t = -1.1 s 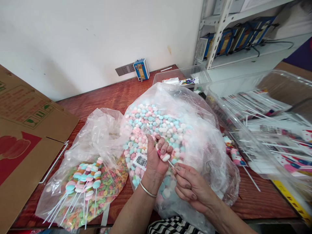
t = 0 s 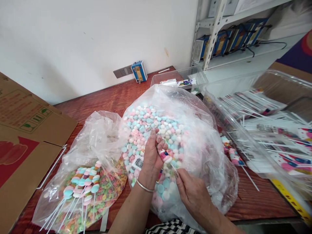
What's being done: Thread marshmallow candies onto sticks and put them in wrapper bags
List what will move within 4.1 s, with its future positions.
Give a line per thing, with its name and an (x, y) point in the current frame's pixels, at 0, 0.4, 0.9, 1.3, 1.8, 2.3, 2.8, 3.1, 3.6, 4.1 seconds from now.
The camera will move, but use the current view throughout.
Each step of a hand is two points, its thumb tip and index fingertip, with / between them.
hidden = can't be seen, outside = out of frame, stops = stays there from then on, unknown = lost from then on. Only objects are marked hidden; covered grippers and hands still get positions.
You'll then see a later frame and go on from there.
marshmallow skewer in printed clear wrapper: (163, 154) (171, 147) (178, 149) (180, 152) (179, 149) (167, 147) (165, 154) (167, 154) (168, 153) (164, 156)
left hand: (155, 131)/(158, 131) (169, 141)/(171, 138) (176, 156)/(179, 149) (181, 160)/(175, 147) (177, 155)/(178, 151) (173, 153)/(167, 148) (163, 148)/(165, 142) (168, 148)/(170, 145) (175, 152)/(175, 151) (159, 146)/(160, 144)
right hand: (177, 176)/(176, 181) (182, 172)/(180, 176) (183, 161)/(181, 162) (184, 162)/(184, 167) (182, 158)/(183, 164) (177, 165)/(177, 167) (179, 164)/(178, 171) (178, 163)/(174, 162) (176, 163)/(175, 169) (178, 173)/(177, 180)

